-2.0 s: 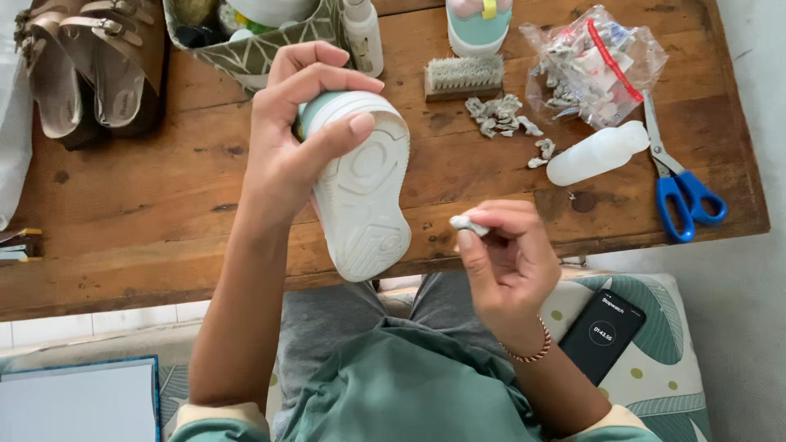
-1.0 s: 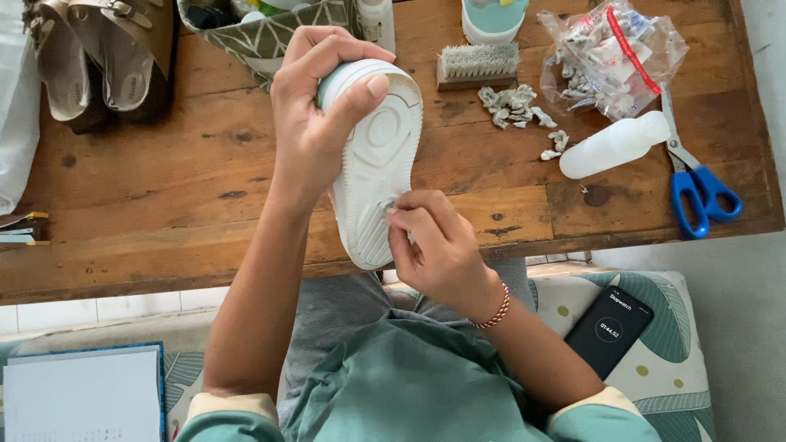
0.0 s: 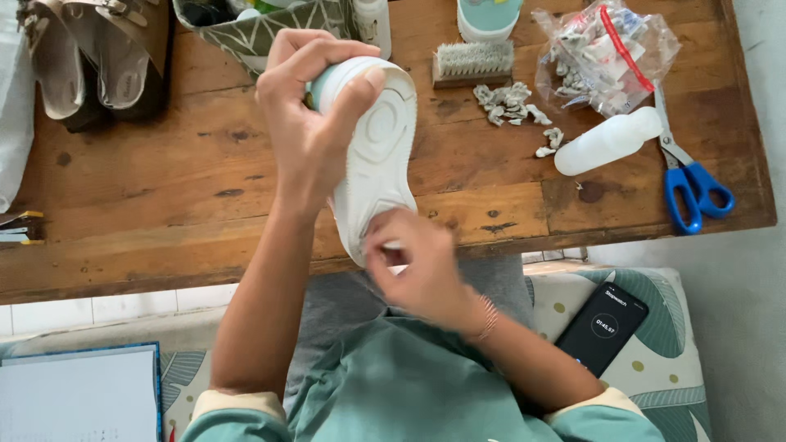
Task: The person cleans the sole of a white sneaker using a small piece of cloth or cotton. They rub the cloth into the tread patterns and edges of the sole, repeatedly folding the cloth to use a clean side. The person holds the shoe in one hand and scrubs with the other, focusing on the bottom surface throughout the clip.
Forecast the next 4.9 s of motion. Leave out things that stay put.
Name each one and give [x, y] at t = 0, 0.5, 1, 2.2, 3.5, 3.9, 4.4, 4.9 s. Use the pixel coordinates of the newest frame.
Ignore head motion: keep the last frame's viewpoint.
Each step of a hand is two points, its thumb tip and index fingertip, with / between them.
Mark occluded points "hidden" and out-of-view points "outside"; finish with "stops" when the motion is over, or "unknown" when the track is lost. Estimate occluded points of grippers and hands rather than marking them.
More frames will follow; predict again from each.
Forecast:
pink sneaker with white sole: [375, 160] [368, 161] [372, 158] [386, 162] [455, 182] [445, 166] [466, 163] [485, 142]
small white cloth wad: [391, 247] [411, 205] [407, 208] [416, 204] [608, 69] [484, 30] [538, 102] [495, 172]
left hand: [375, 75]/[376, 54] [366, 70]/[368, 56] [373, 71]/[375, 54] [392, 82]/[379, 60] [359, 272]/[336, 206] [386, 224]/[370, 153] [473, 59]/[511, 54] [448, 85]/[501, 54]
right hand: [373, 244]/[367, 251] [414, 210]/[423, 218] [415, 220]/[424, 236] [419, 209]/[424, 215] [616, 77]/[624, 86] [498, 36]/[517, 27] [546, 115]/[558, 126] [488, 177]/[515, 187]

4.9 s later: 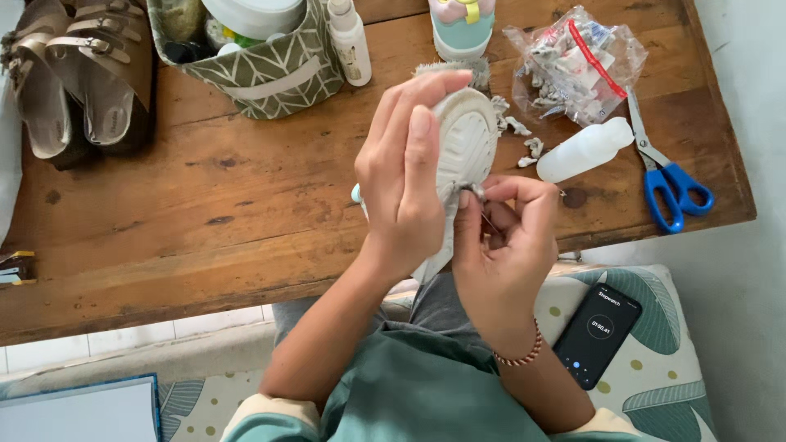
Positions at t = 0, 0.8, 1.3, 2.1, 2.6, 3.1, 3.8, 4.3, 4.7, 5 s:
pink sneaker with white sole: [457, 166] [454, 163] [453, 171] [447, 171] [441, 175] [440, 172] [440, 175] [440, 174] [441, 172] [447, 170]
small white cloth wad: [473, 189] [469, 188] [468, 187] [443, 190] [445, 182] [425, 209] [445, 182] [442, 185] [444, 183] [448, 182]
left hand: [416, 116]/[466, 81] [410, 133]/[453, 88] [411, 125]/[456, 82] [381, 137]/[454, 87] [376, 122]/[450, 82] [373, 126]/[444, 87] [379, 113]/[446, 77] [381, 113]/[451, 78] [380, 99]/[446, 75] [391, 111]/[456, 81]
right hand: [467, 194]/[493, 202] [469, 193]/[485, 215] [478, 189]/[475, 183] [467, 206]/[446, 190] [464, 188]/[459, 182] [425, 224]/[431, 222] [452, 220]/[458, 194] [451, 204]/[459, 211] [454, 211]/[460, 211] [462, 206]/[462, 205]

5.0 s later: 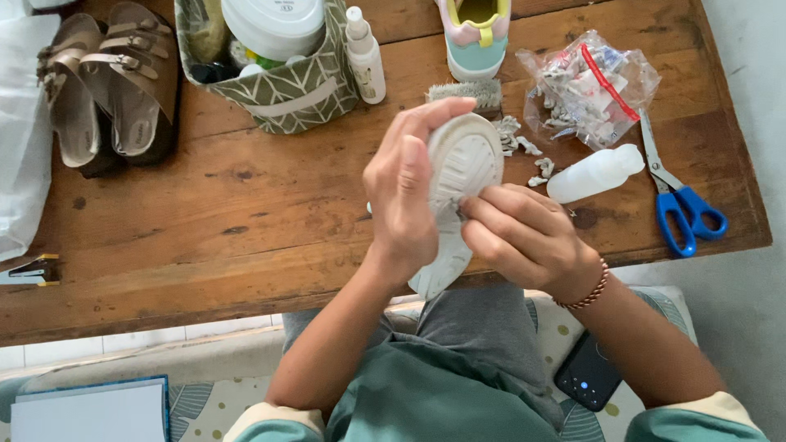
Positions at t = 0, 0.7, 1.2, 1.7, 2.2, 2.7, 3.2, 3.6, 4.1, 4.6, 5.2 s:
pink sneaker with white sole: [457, 194] [445, 195] [449, 195] [456, 198] [438, 177] [408, 201] stops
small white cloth wad: [458, 206] [453, 232] [446, 233] [493, 207] [537, 208] [516, 234] [486, 256] [479, 253] [492, 250] [487, 240] [481, 251]
left hand: [404, 145]/[468, 111] [380, 161]/[444, 115] [388, 155]/[451, 114] [420, 145]/[461, 109] [454, 200]/[458, 149] [471, 326]/[470, 297] [496, 265]/[496, 243] [475, 248]/[482, 240] [496, 283]/[472, 229] [475, 249]/[464, 247] [471, 254]/[462, 257]
right hand: [471, 230]/[471, 228] [453, 228]/[466, 218] [463, 254]/[455, 243] [500, 215]/[502, 190] [536, 231]/[543, 191] [527, 250]/[529, 208] [502, 264]/[496, 215] [499, 262]/[484, 231] [513, 256]/[499, 231] [528, 254]/[509, 223] [497, 265]/[492, 236]

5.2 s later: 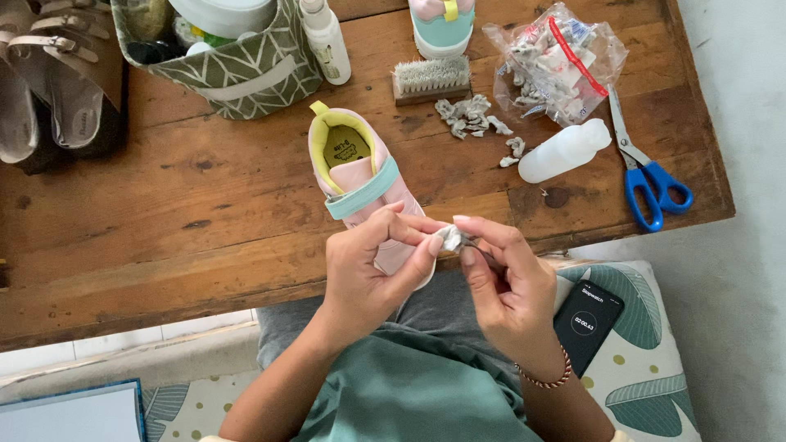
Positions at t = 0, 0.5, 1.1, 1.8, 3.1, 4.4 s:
pink sneaker with white sole: [368, 189] [368, 189] [368, 189] [368, 189] [344, 167] [377, 166]
small white cloth wad: [448, 238] [445, 245] [451, 253] [463, 250] [494, 238] [427, 193]
left hand: [437, 242]/[429, 245] [436, 246]/[425, 252] [445, 261]/[443, 253] [463, 264]/[455, 260] [293, 127]/[310, 84] [368, 46]/[390, 63]
right hand: [466, 252]/[460, 222] [458, 258]/[453, 230] [472, 268]/[467, 243] [465, 278]/[476, 256] [508, 242]/[508, 242] [427, 210]/[429, 209]

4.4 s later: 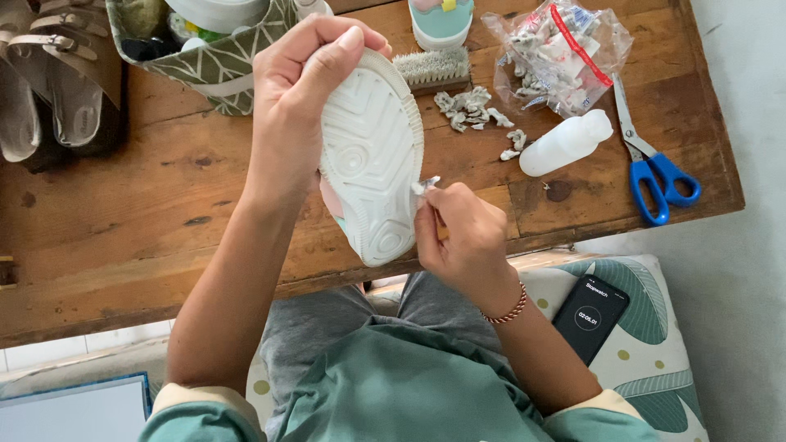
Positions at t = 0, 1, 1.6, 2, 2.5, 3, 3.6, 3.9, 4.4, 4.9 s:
pink sneaker with white sole: [371, 160] [377, 156] [370, 156] [373, 155] [374, 150] [389, 158] stops
left hand: [356, 36]/[381, 53] [368, 38]/[387, 54] [351, 39]/[371, 55] [358, 42]/[378, 55] [362, 32]/[381, 44] [378, 52]/[393, 64] [374, 56]/[388, 63] [368, 49]/[383, 56] stops
right hand: [424, 203]/[426, 203] [411, 201]/[438, 189] [433, 190]/[435, 178] [429, 187]/[431, 183] [444, 184]/[441, 192] [435, 186]/[438, 199] [436, 190]/[440, 201] [445, 184]/[444, 195] [435, 189]/[441, 201] [439, 191]/[440, 204]

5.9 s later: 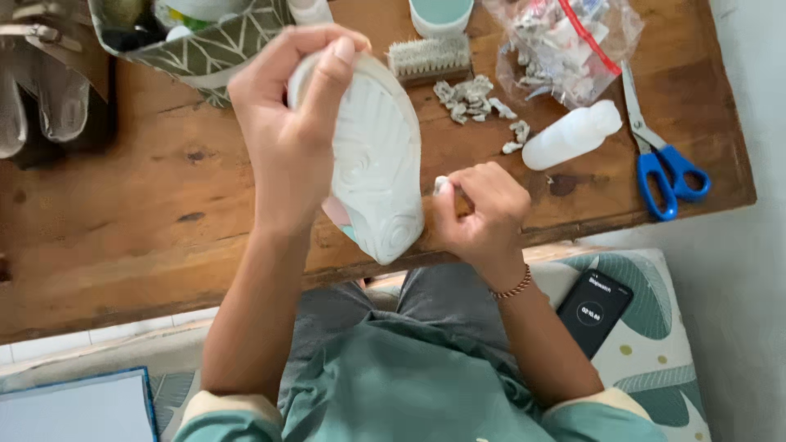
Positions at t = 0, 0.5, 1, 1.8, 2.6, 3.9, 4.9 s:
small white cloth wad: [441, 184] [426, 185] [417, 198] [418, 196] [422, 197] [425, 202] [424, 222]
left hand: [346, 47]/[364, 53] [343, 43]/[363, 48] [344, 45]/[362, 50] [335, 46]/[356, 47] [333, 49]/[351, 49] [317, 46]/[340, 49] [318, 47]/[340, 51]
right hand: [448, 177]/[447, 198] [430, 184]/[435, 197] [424, 197]/[426, 203] [423, 194]/[420, 204] [431, 198]/[418, 204] [429, 203]/[424, 220] [428, 221]/[431, 232]

